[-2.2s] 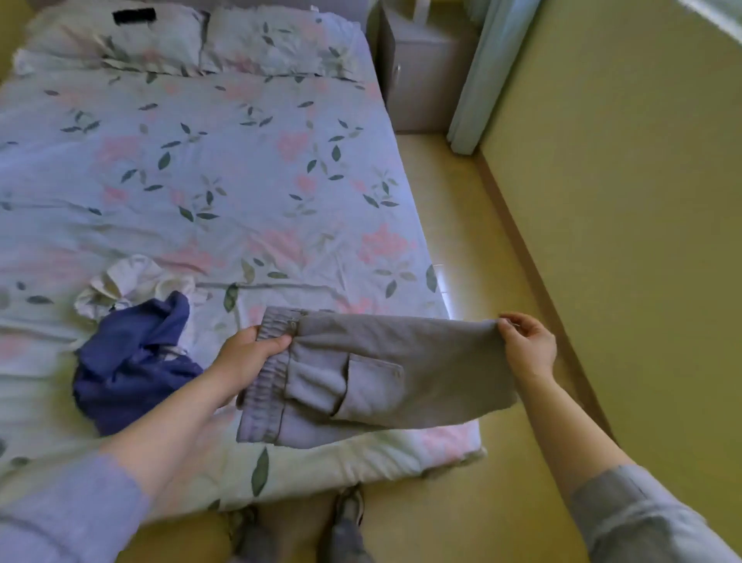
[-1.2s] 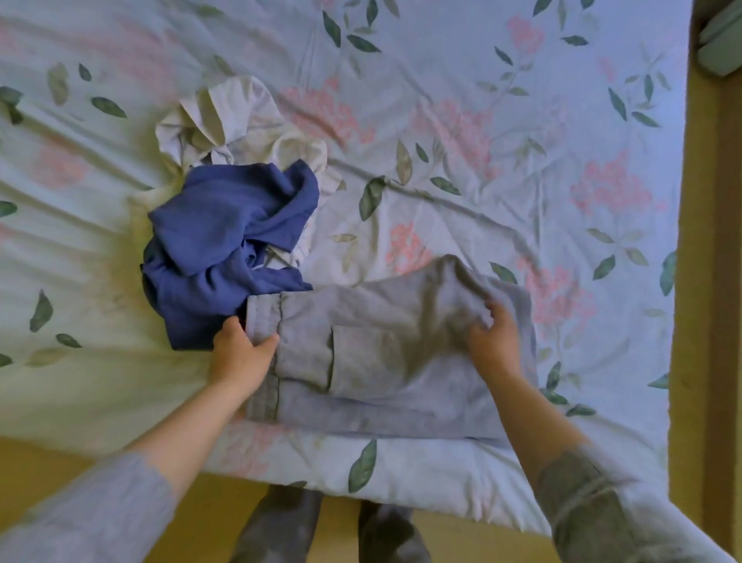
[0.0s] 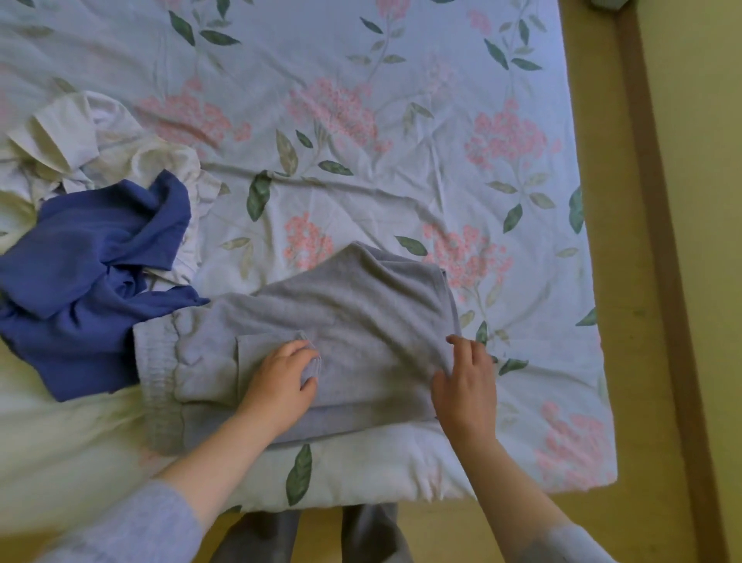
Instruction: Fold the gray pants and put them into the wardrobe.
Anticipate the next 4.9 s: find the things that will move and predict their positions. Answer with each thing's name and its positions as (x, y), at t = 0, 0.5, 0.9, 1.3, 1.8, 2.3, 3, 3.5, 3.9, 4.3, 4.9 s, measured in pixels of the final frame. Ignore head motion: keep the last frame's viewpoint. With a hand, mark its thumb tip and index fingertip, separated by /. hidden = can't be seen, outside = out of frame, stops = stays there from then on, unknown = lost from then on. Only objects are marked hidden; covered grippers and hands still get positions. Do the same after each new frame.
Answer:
gray pants: (319, 346) (328, 357) (310, 350) (297, 351) (317, 353) (370, 344) (376, 347) (367, 343) (374, 367) (389, 372) hidden
left hand: (314, 374)/(318, 347) (221, 402)/(212, 382) (190, 397)/(168, 396) (189, 395)/(182, 385) (279, 386)/(267, 348) (352, 381)/(358, 378) (337, 361)/(315, 326) (341, 355)/(316, 348) (352, 346)/(339, 347) (359, 335)/(332, 311) unknown
right hand: (439, 375)/(448, 342) (312, 375)/(317, 343) (269, 375)/(292, 338) (274, 374)/(293, 346) (378, 384)/(377, 374) (447, 366)/(456, 357) (436, 371)/(449, 374) (390, 360)/(446, 325) (405, 356)/(430, 335) (470, 340)/(481, 324) unknown

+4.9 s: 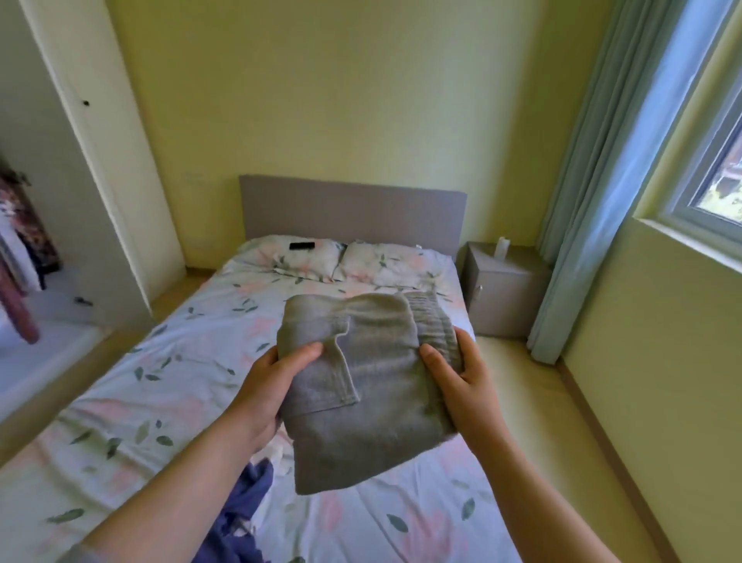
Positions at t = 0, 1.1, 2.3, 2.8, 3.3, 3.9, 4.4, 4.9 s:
gray pants: (369, 387) outside hidden outside outside outside outside outside
right hand: (424, 344)/(431, 325) outside outside outside outside outside outside outside

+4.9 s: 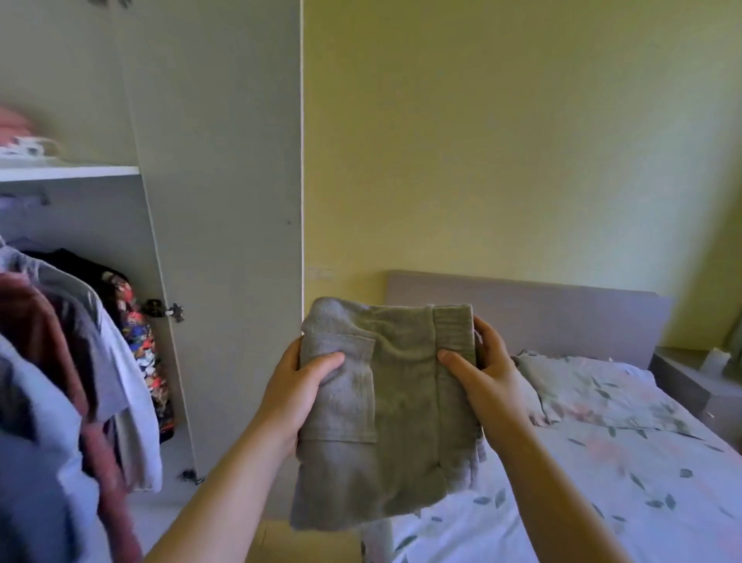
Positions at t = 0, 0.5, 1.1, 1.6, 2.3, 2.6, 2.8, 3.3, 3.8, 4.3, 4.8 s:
gray pants: (388, 412) (335, 306) (161, 223) outside outside outside outside outside outside outside outside
left hand: (341, 358)/(338, 344) (301, 260)/(293, 253) (123, 164)/(112, 151) outside outside outside outside outside outside outside outside
right hand: (443, 353)/(463, 317) (366, 252)/(376, 226) (198, 168)/(202, 148) (62, 71)/(55, 43) outside outside outside outside outside outside outside

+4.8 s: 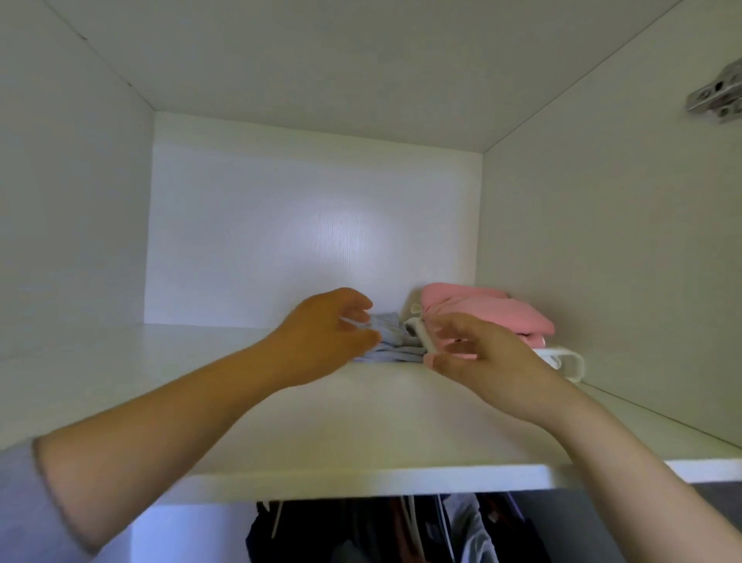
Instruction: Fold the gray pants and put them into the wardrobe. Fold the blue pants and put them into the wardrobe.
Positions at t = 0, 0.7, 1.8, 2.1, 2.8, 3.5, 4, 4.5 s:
left hand: (378, 332)/(376, 302) outside unknown
right hand: (424, 354)/(423, 324) outside unknown

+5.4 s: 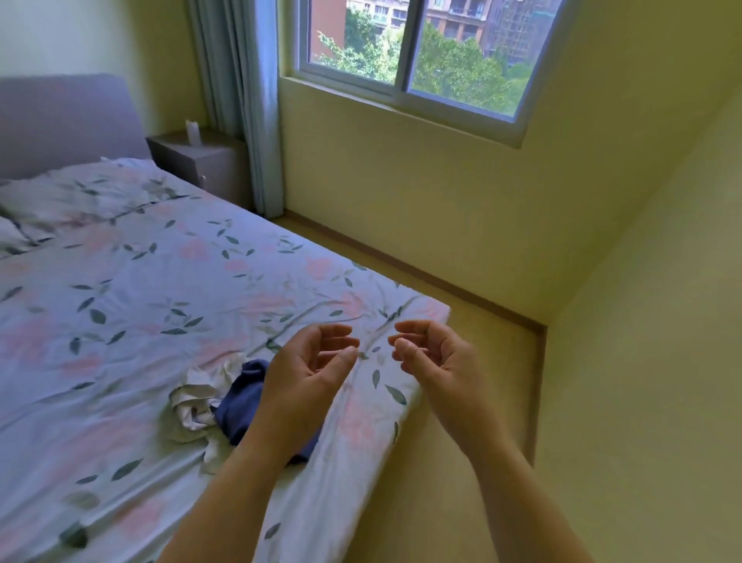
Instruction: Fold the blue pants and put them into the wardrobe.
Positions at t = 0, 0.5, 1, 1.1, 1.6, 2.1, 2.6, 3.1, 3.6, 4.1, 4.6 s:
blue pants: (246, 406) (246, 406) (246, 406) (246, 406) (246, 406) (255, 405) (256, 419) (273, 365) (257, 261) (279, 258) (282, 245)
left hand: (352, 348)/(353, 330) (308, 286)/(308, 277) (270, 328)/(265, 322) (269, 344)/(263, 341) (282, 374)/(275, 374) (271, 402)/(260, 408) (284, 418)/(269, 425) (288, 363)/(270, 364) (297, 263)/(270, 264) (260, 186)/(269, 189) (264, 113)/(273, 109)
right hand: (398, 343)/(395, 327) (346, 267)/(341, 260) (319, 297)/(312, 295) (314, 305)/(308, 304) (308, 329)/(305, 332) (289, 368)/(286, 373) (280, 378)/(295, 376) (265, 290)/(273, 298) (244, 143)/(249, 149) (278, 124)/(259, 121) (311, 221)/(304, 221)

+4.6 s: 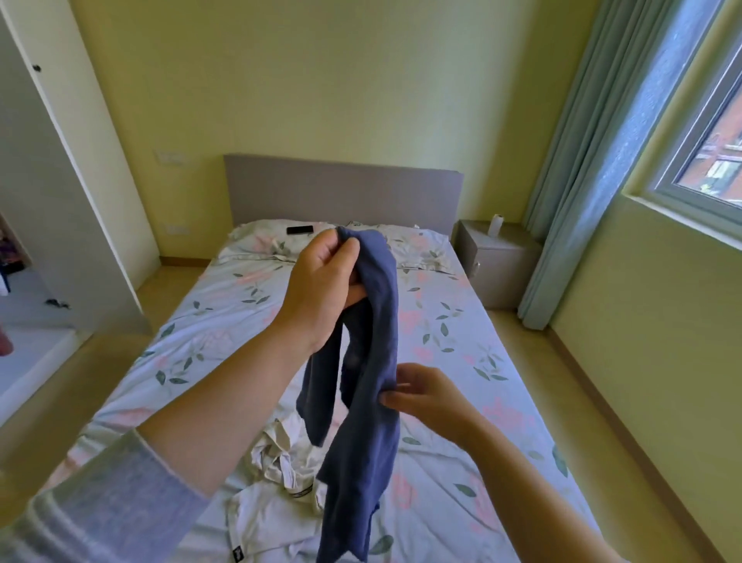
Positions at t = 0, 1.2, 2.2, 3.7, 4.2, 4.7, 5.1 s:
blue pants: (362, 395) (355, 416) (372, 427) (355, 364) (367, 368) (366, 351) (367, 348)
left hand: (354, 243)/(373, 242) (341, 300)/(352, 312) (342, 330)/(330, 316) (318, 222)/(301, 239) (381, 306)/(382, 298) (363, 245)/(376, 228) (376, 240)/(393, 228)
right hand: (386, 398)/(382, 391) (410, 299)/(400, 288) (378, 274)/(376, 298) (446, 243)/(432, 232) (422, 211)/(406, 203) (405, 259)/(395, 258) (381, 291)/(380, 244)

